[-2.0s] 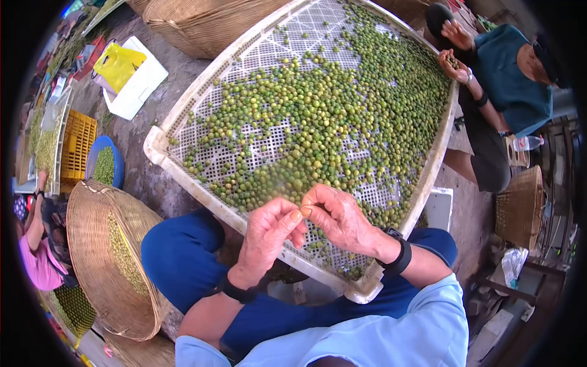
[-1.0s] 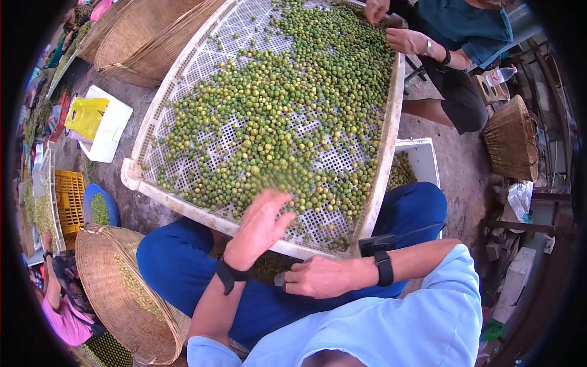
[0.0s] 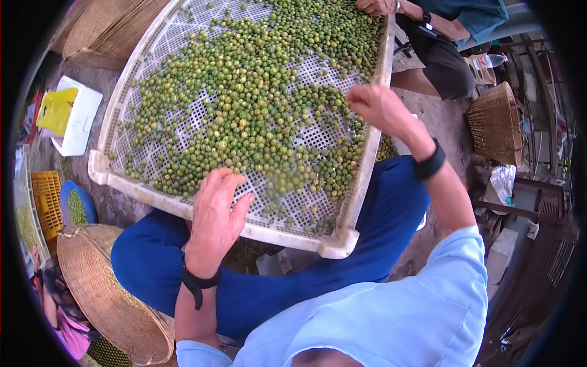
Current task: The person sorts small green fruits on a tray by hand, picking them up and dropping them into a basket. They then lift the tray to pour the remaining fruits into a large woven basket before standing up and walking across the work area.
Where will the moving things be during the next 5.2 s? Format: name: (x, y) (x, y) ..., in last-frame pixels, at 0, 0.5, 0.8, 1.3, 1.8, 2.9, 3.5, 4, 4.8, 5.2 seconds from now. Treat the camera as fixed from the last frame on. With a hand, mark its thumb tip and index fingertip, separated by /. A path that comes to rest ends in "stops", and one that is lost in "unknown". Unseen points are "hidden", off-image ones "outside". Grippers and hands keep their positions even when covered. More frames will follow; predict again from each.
white perforated plastic tray: (252, 106) (252, 106) (252, 106) (252, 106) (252, 106) (247, 80) (261, 71) (261, 81) (258, 73) (242, 47)
left hand: (245, 195)/(240, 179) (256, 203)/(253, 186) (224, 193)/(217, 181) (230, 208)/(224, 193) (232, 204)/(224, 193) (107, 176)/(91, 156) (99, 148)/(94, 139) (126, 101)/(125, 105) (123, 103)/(121, 107) (113, 86)/(113, 92)
right hand: (356, 104)/(353, 99) (336, 157)/(321, 146) (276, 222)/(250, 215) (280, 59)/(276, 42) (281, 113)/(269, 88) (383, 89)/(382, 74) (374, 100)/(382, 92) (371, 107)/(372, 103) (376, 105)/(378, 107) (375, 41)/(375, 45)

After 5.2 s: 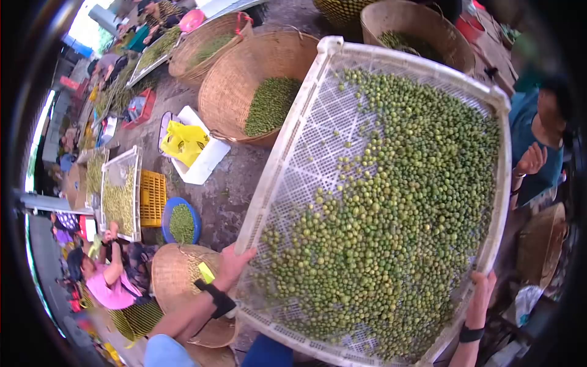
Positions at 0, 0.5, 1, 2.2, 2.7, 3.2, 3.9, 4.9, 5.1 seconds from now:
white perforated plastic tray: (376, 206) (361, 201) (357, 201) (335, 233) (348, 250) (349, 262) (356, 273) (340, 292) (349, 299)
left hand: (252, 253)/(249, 249) (204, 272)/(201, 265) (194, 292)/(193, 284) (182, 299)/(187, 291) (171, 330)/(176, 301) (165, 357)/(166, 305) (140, 351)/(135, 295) (102, 338)/(104, 283) (84, 326)/(88, 271)
right hand: (480, 280)/(482, 271) (462, 262)/(458, 253) (455, 228)/(451, 222) (459, 240)/(462, 221) (458, 243)/(461, 221) (456, 242)/(461, 221) (457, 247)/(463, 227) (460, 256)/(469, 218) (479, 249)/(483, 209)

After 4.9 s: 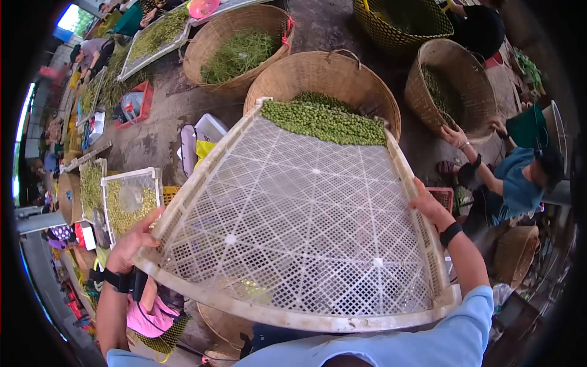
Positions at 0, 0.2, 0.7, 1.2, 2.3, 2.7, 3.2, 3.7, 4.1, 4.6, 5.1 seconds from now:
white perforated plastic tray: (307, 206) (306, 200) (309, 195) (313, 203) (307, 217) (286, 216) (282, 231) (276, 236) (272, 234) (265, 250) (292, 257)
left hand: (155, 243)/(164, 211) (142, 235)/(155, 203) (126, 213)/(143, 191) (165, 214)/(181, 210) (128, 248)/(150, 225) (113, 252)/(129, 225) (99, 291)/(123, 261) (64, 292)/(74, 279) (92, 301)/(94, 275) (84, 341)/(85, 329) (162, 365)/(148, 321)
right hand: (410, 203)/(414, 176) (417, 191)/(419, 165) (423, 186)/(424, 161) (421, 197)/(422, 170) (420, 221)/(423, 192) (397, 223)/(401, 197) (397, 227)/(396, 206) (387, 234)/(389, 207) (381, 232)/(384, 209) (374, 240)/(377, 214) (403, 251)/(416, 224)

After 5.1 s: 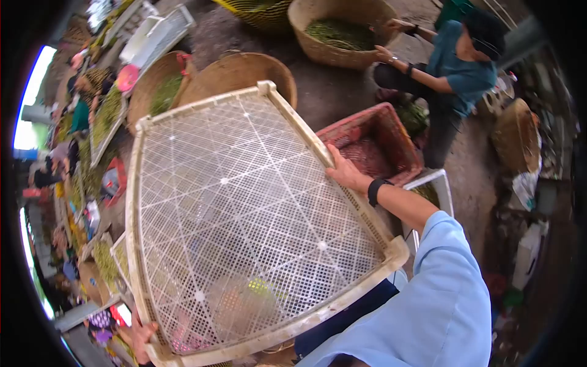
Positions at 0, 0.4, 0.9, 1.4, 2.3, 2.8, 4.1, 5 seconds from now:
white perforated plastic tray: (246, 220) (293, 197) (341, 200) (367, 197) stops
lime green plastic scoop: (260, 291) (260, 291) (260, 291) (260, 291) (264, 308) (277, 311) (431, 129) (431, 129)
left hand: (154, 322)/(146, 296) (180, 288)/(177, 253) (226, 220)/(240, 193) (261, 202)/(257, 188) (279, 321)/(279, 322) (289, 323)/(291, 324) (279, 342)/(277, 335) (253, 343)/(256, 337)
right hand: (329, 172)/(331, 145) (388, 208)/(402, 186) (410, 252)/(428, 241) (419, 249)/(424, 248) (424, 248)/(424, 249) (424, 253)/(424, 252) (408, 242)/(402, 239) outside

